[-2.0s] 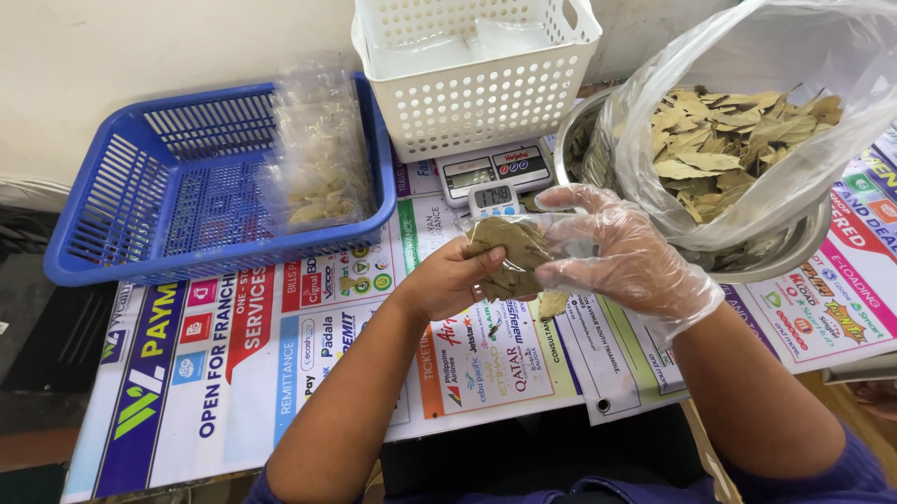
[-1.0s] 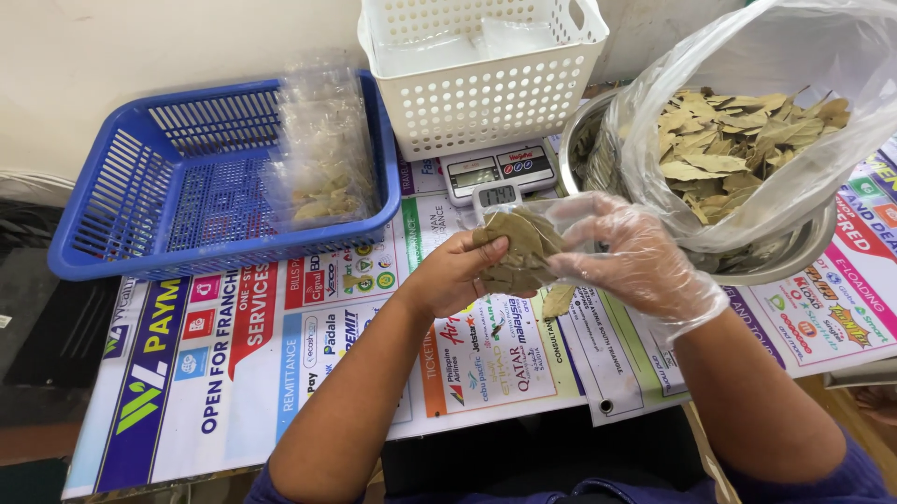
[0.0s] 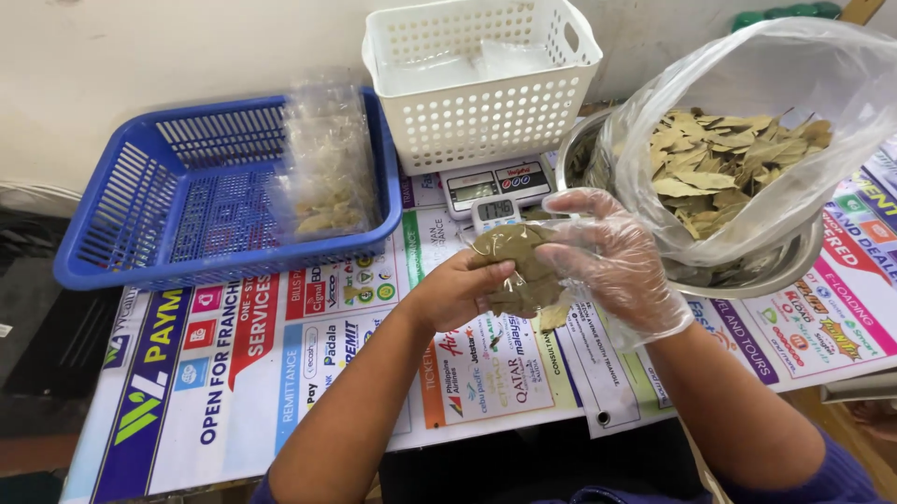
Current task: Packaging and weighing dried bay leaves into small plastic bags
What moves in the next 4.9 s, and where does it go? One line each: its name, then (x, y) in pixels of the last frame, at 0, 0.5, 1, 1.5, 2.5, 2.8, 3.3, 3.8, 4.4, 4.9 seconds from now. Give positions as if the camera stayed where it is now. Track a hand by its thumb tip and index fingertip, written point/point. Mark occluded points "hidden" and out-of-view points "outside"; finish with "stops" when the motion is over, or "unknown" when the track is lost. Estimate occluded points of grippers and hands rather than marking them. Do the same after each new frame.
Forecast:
small clear bag of bay leaves: (526, 266) (516, 244) (518, 247) (529, 259) (513, 244) (507, 238) (387, 236) (321, 215) (335, 189) (326, 198)
left hand: (525, 256)/(536, 263) (496, 248)/(522, 230) (496, 253)/(520, 228) (513, 263)/(535, 246) (492, 246)/(514, 231) (493, 252)/(513, 227) (302, 227)/(250, 154) (291, 202)/(289, 197) (293, 189)/(290, 166) (299, 196)/(298, 171)
right hand: (533, 246)/(542, 237) (721, 155)/(717, 162) (595, 255)/(588, 232) (573, 250)/(571, 251) (590, 265)/(600, 185) (566, 251)/(552, 237) (467, 218)/(448, 215) (369, 214)/(360, 208) (372, 207)/(375, 214) (401, 222)/(382, 199)

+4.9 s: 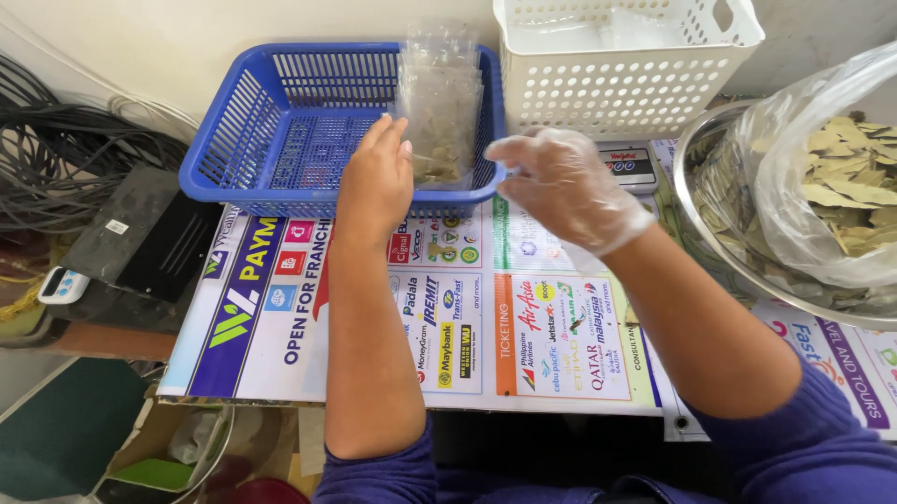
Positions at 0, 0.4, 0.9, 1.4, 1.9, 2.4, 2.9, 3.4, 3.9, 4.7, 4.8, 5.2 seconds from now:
small clear plastic bag: hidden hidden hidden hidden (683, 27) (657, 130) (615, 200) (614, 194) (601, 199) stops
left hand: (405, 142)/(405, 118) (432, 128)/(425, 103) (612, 260)/(613, 265) (604, 242)/(608, 245) (602, 236)/(608, 235) (579, 204)/(588, 145) (589, 201)/(598, 198) (586, 201)/(579, 206) (591, 213)/(574, 194) (575, 177)/(560, 155) (594, 191)/(555, 125) (581, 243)/(615, 161)
right hand: (505, 183)/(489, 157) (627, 128)/(621, 126) (601, 17)/(612, 22) (629, 40)/(662, 26) (686, 8)/outside (715, 70)/(749, 11) (651, 184)/(652, 154) (639, 201)/(649, 171) (625, 196)/(621, 199) (642, 217)/(646, 219) (643, 214)/(643, 218) (646, 209)/(646, 222)

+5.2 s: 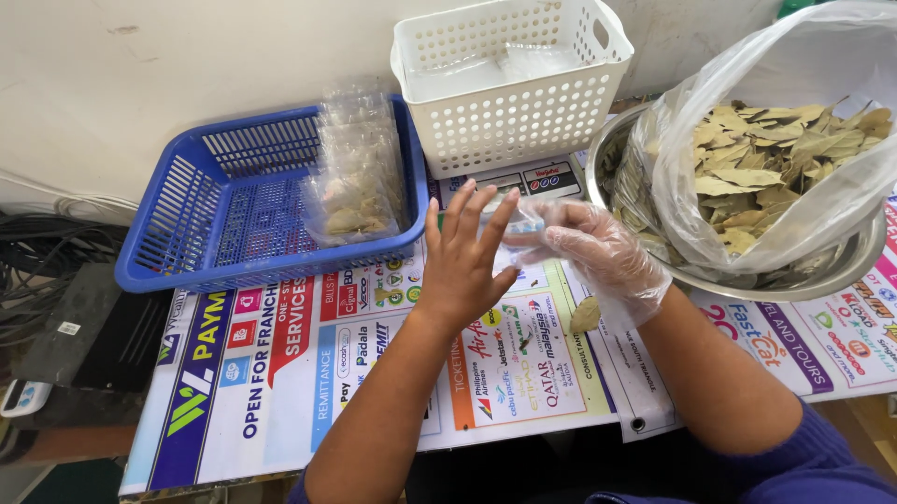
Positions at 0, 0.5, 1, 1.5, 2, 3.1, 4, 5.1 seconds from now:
small clear plastic bag: (510, 224) (510, 236) (519, 230) (525, 234) stops
left hand: (512, 269)/(515, 192) (516, 277)/(510, 195) (524, 280)/(498, 190) stops
right hand: (547, 233)/(551, 245) (524, 243)/(521, 250) (562, 225)/(558, 210) (758, 176)/(739, 108) (678, 173)/(688, 139) (756, 153)/(722, 120) (715, 198)/(688, 134) (778, 214)/(769, 173)

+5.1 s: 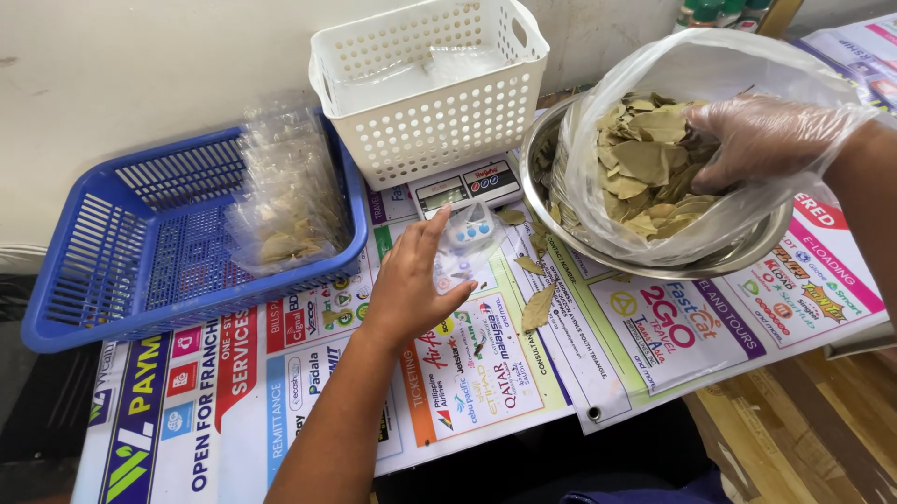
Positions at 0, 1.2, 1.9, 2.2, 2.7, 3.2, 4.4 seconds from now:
small clear plastic bag: (468, 237) (469, 236) (465, 234) (465, 234) (464, 233) (461, 237) (456, 250)
handful of dried bay leaves: hidden hidden (677, 168) (690, 129) (690, 122) (608, 177) (456, 254)
right hand: (698, 188)/(687, 150) (703, 130)/(693, 51) (683, 169)/(676, 153) (690, 138)/(680, 114) (720, 118)/(689, 93) (638, 177)/(610, 145) (481, 218)/(456, 208)

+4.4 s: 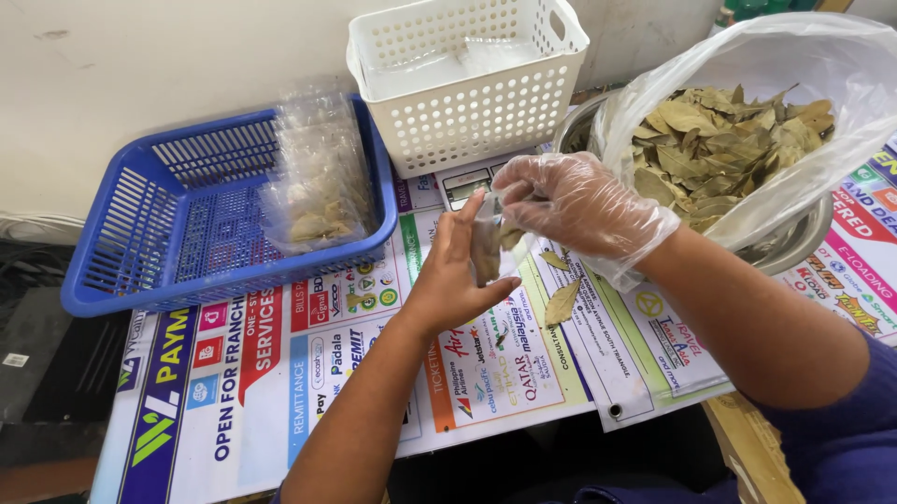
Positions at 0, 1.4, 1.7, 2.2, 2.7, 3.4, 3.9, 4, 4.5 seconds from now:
small clear plastic bag: (488, 241) (529, 261) (525, 258) (535, 261) (521, 260) (485, 218) (486, 221) (490, 222) (505, 233)
handful of dried bay leaves: (491, 244) (526, 269) (522, 265) (531, 265) (517, 264) (480, 232) (482, 235) (485, 236) (496, 246)
small bunch of dried bay leaves: hidden hidden hidden hidden hidden hidden (741, 107) (755, 99) (645, 152)
left hand: (517, 287)/(479, 191) (508, 280)/(519, 247) (514, 278)/(525, 246) (510, 279)/(527, 251) (506, 276)/(523, 255) (471, 242)/(492, 227) (473, 245)/(498, 231) (475, 247)/(500, 228) (491, 267)/(503, 214)
right hand: (519, 208)/(493, 198) (554, 256)/(535, 220) (537, 256)/(530, 217) (522, 256)/(529, 202) (527, 239)/(526, 225) (664, 185)/(664, 106) (721, 136)/(715, 107) (727, 117)/(729, 87) (637, 152)/(655, 142)

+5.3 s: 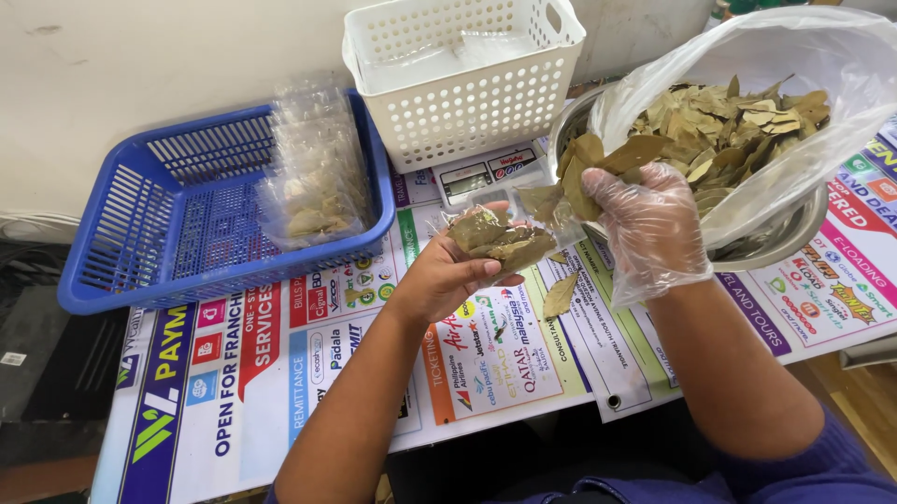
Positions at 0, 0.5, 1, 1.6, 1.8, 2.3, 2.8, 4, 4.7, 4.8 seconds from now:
small clear plastic bag: (507, 232) (503, 229) (477, 214) (480, 220) (483, 220) (476, 213) (470, 208) (481, 226) (457, 208) (457, 207)
handful of dried bay leaves: (498, 241) (496, 238) (471, 227) (471, 236) (474, 235) (466, 226) (462, 221) hidden hidden hidden
small bunch of dried bay leaves: (594, 171) (590, 181) (519, 183) (514, 187) (512, 187) (500, 190) (498, 187) (489, 220) hidden hidden
left hand: (500, 268)/(505, 205) (498, 268)/(503, 200) (485, 247)/(494, 210) (475, 234)/(481, 210) (480, 234)/(487, 208) (473, 224)/(477, 202) (469, 221)/(472, 198) (480, 237)/(492, 214) (459, 216)/(468, 194) (458, 216)/(465, 193)
right hand: (579, 172)/(591, 162) (578, 194)/(583, 178) (505, 186)/(507, 182) (524, 179)/(518, 171) (505, 179)/(513, 164) (499, 173)/(510, 156) (516, 161)/(516, 144) (476, 200)/(486, 196) (513, 166)/(504, 174) (508, 165)/(497, 176)

